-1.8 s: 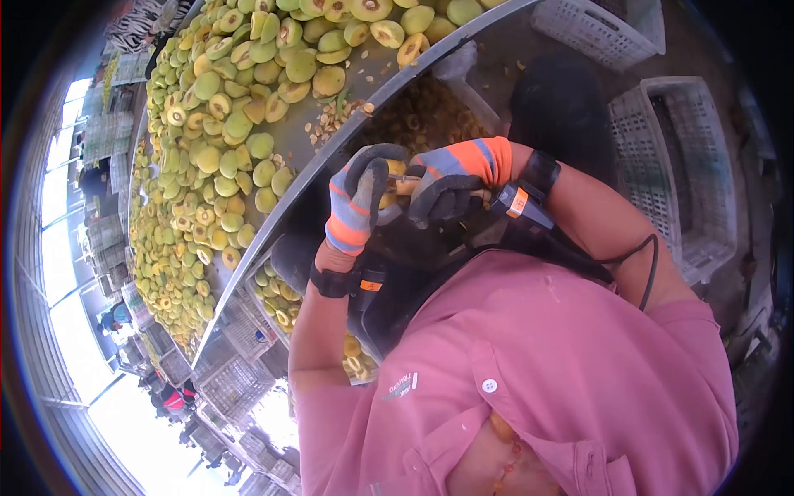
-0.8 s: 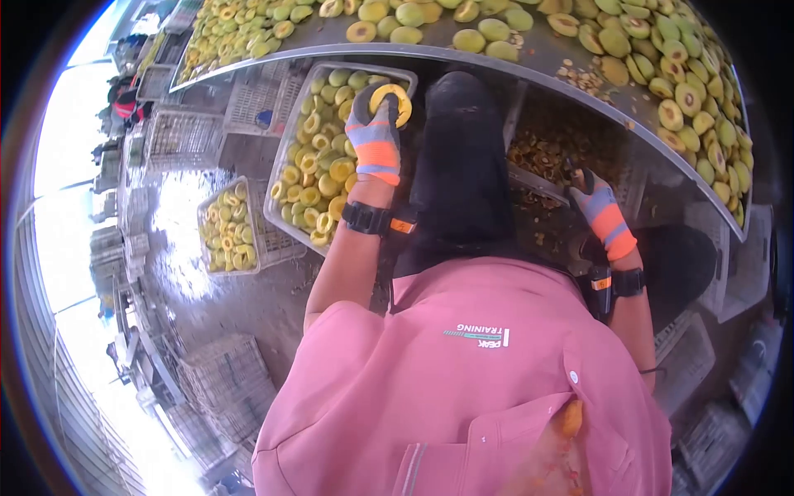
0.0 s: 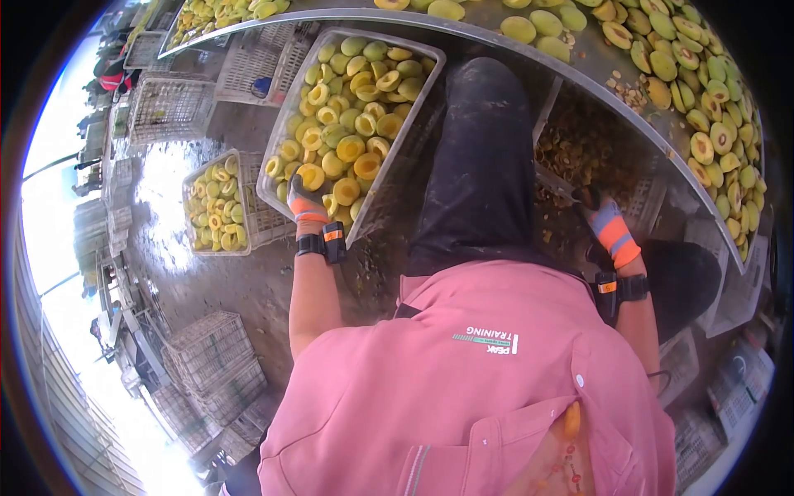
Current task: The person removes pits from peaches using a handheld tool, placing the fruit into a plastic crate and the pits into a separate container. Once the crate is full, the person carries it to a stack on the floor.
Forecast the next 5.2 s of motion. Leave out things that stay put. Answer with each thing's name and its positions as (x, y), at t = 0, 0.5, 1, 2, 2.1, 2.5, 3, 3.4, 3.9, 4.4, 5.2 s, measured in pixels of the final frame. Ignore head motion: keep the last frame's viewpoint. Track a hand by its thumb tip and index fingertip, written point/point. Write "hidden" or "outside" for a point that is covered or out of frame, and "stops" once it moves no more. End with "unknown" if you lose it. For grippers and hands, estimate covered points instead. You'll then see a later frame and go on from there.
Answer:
wooden-handled pitting tool: (586, 196) (587, 195) (596, 182) (698, 147) (696, 148) (708, 136) (675, 90) (692, 186) (672, 197) (655, 200) (649, 194)
yellow peach half: hidden hidden hidden (657, 93) (657, 93) (657, 93) (664, 86) (654, 172) (643, 181) (624, 178) (590, 193)
left hand: (298, 175)/(302, 165) (325, 178)/(303, 173) (329, 133)/(306, 125) (380, 248)/(362, 234) (375, 238)/(361, 226) (376, 143)/(388, 129) (595, 143)/(609, 134) (661, 169)/(663, 154) (666, 187)/(663, 177) (636, 196)/(660, 165) (608, 201)/(612, 184)
right hand: (579, 204)/(583, 190) (580, 204)/(588, 196) (586, 194)/(586, 187) (692, 157)/(705, 149) (690, 158)/(703, 149) (700, 139)/(709, 143) (665, 92)/(663, 103) (693, 185)/(667, 190) (659, 201)/(652, 181) (652, 214)/(660, 193) (624, 206)/(624, 197)

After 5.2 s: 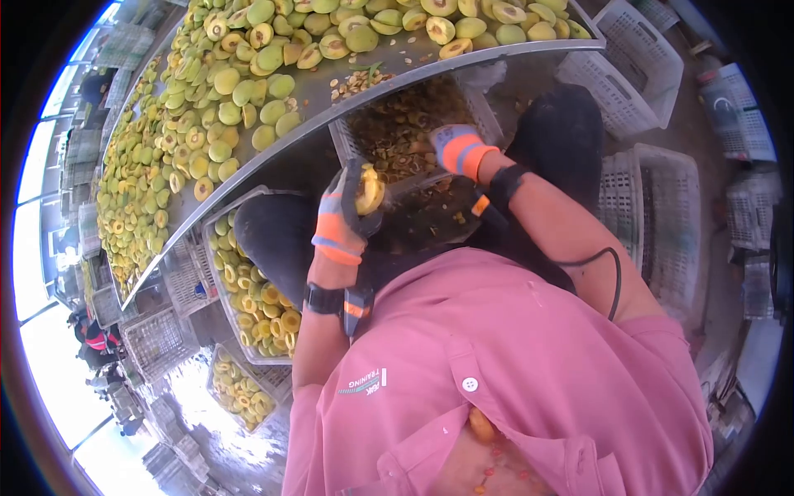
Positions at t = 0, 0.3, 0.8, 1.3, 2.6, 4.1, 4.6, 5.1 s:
wooden-handled pitting tool: (398, 135) (401, 133) (396, 135) (381, 170) (392, 175) (395, 185) (366, 146) (376, 148)
yellow peach half: (368, 190) (351, 197) (355, 175) (362, 177) (374, 168) (364, 147) (349, 148) (344, 163)
left hand: (372, 183)/(370, 167) (362, 194)/(336, 160) (365, 172)/(340, 149) (337, 150)/(355, 148) (358, 128)/(371, 145) (346, 128)/(355, 128) (328, 147)/(342, 138) (310, 155)/(330, 146)
right hand: (429, 152)/(426, 146) (393, 155)/(390, 143) (397, 155)/(395, 149) (385, 190)/(383, 185) (405, 213)/(396, 211) (402, 197)/(401, 199) (360, 164)/(360, 155) (376, 171)/(372, 168)

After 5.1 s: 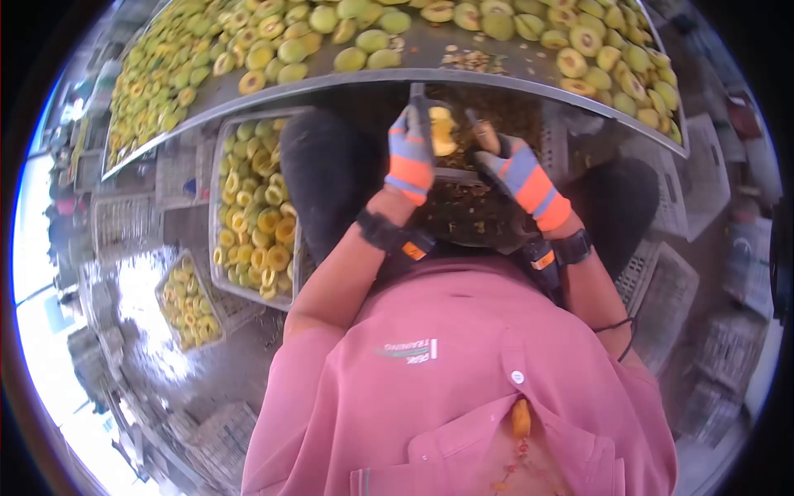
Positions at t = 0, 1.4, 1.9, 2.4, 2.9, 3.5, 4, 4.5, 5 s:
wooden-handled pitting tool: (485, 135) (704, 262) (676, 288) (652, 272) (645, 302) (641, 275) (636, 247) (694, 192) (565, 110)
yellow peach half: (440, 130) (701, 246) hidden hidden hidden hidden hidden hidden hidden
green-yellow peach half: hidden hidden hidden hidden hidden hidden (533, 21) (484, 19) (532, 100)
empty white crate with dirty bottom: (655, 298) (655, 298) (649, 325) (632, 316) (631, 335) (624, 344) stops
empty white plastic crate: (689, 177) (689, 177) (689, 177) (689, 177) (689, 177) (690, 168) (648, 197) stops
left hand: (417, 104)/(441, 107) (671, 166)/(655, 155) (620, 166)/(613, 166) (567, 159)/(574, 151) (539, 133)/(542, 132) (535, 146)/(535, 139) (519, 58)/(515, 50) (494, 27)/(481, 6) (522, 79)/(529, 69)
right hand: (476, 157)/(469, 150) (704, 255)/(686, 253) (672, 276)/(666, 275) (649, 275)/(656, 271) (641, 318)/(641, 316) (667, 167)/(669, 165) (635, 252)/(633, 240) (681, 185)/(682, 170) (543, 106)/(527, 121)

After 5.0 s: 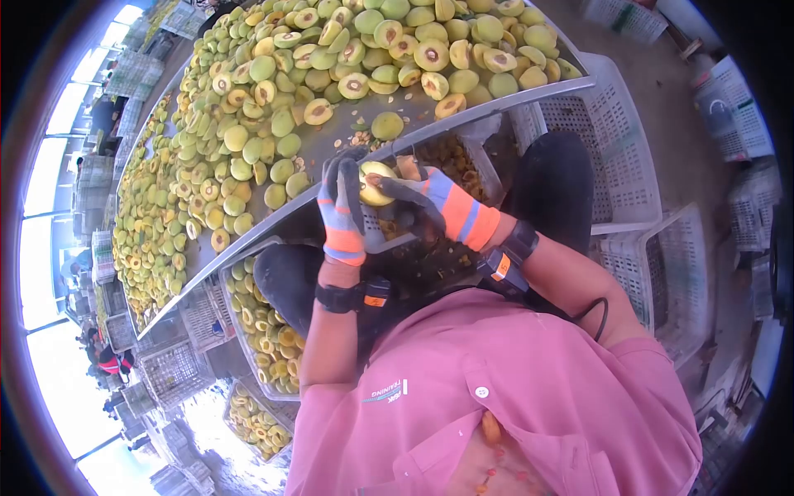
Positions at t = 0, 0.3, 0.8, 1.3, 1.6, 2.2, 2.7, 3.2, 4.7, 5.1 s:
wooden-handled pitting tool: (408, 167) (408, 178) (401, 194) (402, 201) (409, 204) (414, 209) (418, 226) (416, 196) (431, 210) (424, 217)
green-yellow peach half: (376, 182) (382, 180) (378, 188) (388, 198) (388, 200) (387, 203) (391, 199) (349, 199) hidden hidden
left hand: (360, 171)/(365, 153) (376, 178)/(374, 166) (376, 180)/(377, 167) (373, 179)/(386, 176) (375, 166)/(392, 177) (393, 197)/(399, 183) (394, 202)/(394, 196) (339, 189)/(337, 185) (271, 385)/(262, 387) (274, 374)/(267, 388)
right hand: (381, 185)/(387, 198) (383, 188)/(380, 187) (397, 215)/(390, 205) (406, 217)/(405, 208) (410, 223)/(408, 223) (412, 233)/(418, 237) (419, 240)/(413, 241) (414, 209)/(414, 205) (456, 247)/(419, 231) (443, 243)/(420, 234)

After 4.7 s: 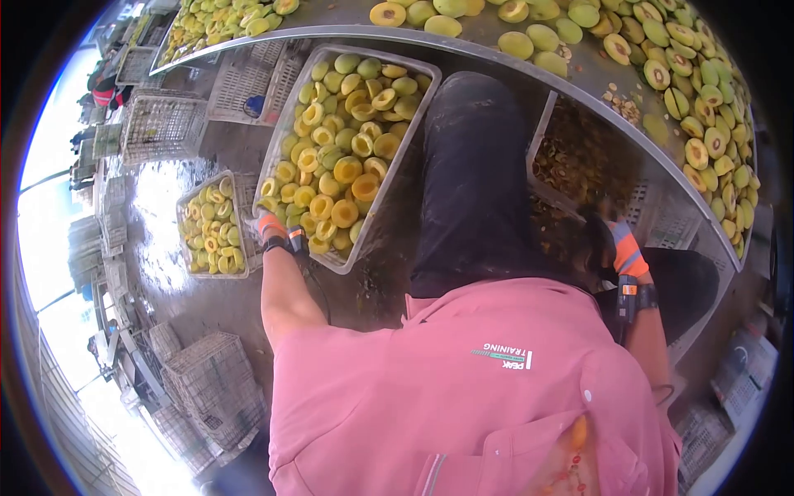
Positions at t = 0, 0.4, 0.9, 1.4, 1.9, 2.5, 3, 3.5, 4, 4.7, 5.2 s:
wooden-handled pitting tool: (608, 210) (596, 206) (603, 203) (623, 201) (612, 200) (641, 180) (636, 182) (635, 198) (611, 200) (617, 211) (611, 213)
green-yellow peach half: hidden hidden hidden hidden hidden (610, 128) (640, 169) (606, 177) (615, 185) (625, 190) (618, 192)
left hand: (266, 203)/(253, 199) (287, 197)/(264, 205) (379, 123)/(372, 111) (583, 65)/(561, 38) (572, 72)/(568, 61) (604, 93)/(621, 110) (643, 144)/(647, 148) (625, 157)/(621, 162) (626, 197)/(625, 174) (644, 194)/(631, 193) (631, 199)/(628, 191)
right hand: (592, 251)/(585, 212) (586, 238)/(578, 212) (589, 227)/(590, 207) (610, 208)/(607, 200) (599, 208)/(597, 210) (627, 187)/(625, 180) (625, 190)/(623, 183) (630, 214)/(626, 209) (600, 205)/(595, 206) (610, 227)/(604, 225) (603, 226)/(599, 216)

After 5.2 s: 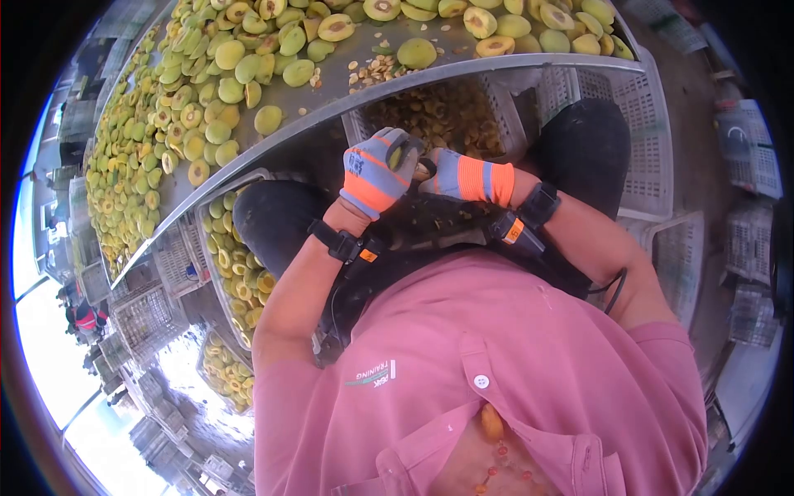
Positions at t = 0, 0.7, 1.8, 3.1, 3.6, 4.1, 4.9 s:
wooden-handled pitting tool: (422, 171) (418, 178) hidden hidden (325, 134) (208, 161) (213, 182)
green-yellow peach half: (397, 156) (390, 161) (188, 248) hidden hidden hidden hidden
white crate of pitted peach halves: (242, 267) (242, 267) (242, 267) (242, 267) (265, 260) (271, 260) (274, 261)
left hand: (414, 149)/(409, 143) (395, 148)/(406, 141) (183, 247)/(185, 246) (274, 331)/(256, 344) (295, 348)/(298, 349) (309, 347)/(308, 348) (301, 346)/(301, 350)
right hand: (417, 192)/(419, 181) (419, 196)/(413, 206) (445, 188)/(436, 189) (459, 154)/(459, 155) (330, 142)/(317, 134) (213, 166)/(199, 160) (220, 184)/(205, 182)

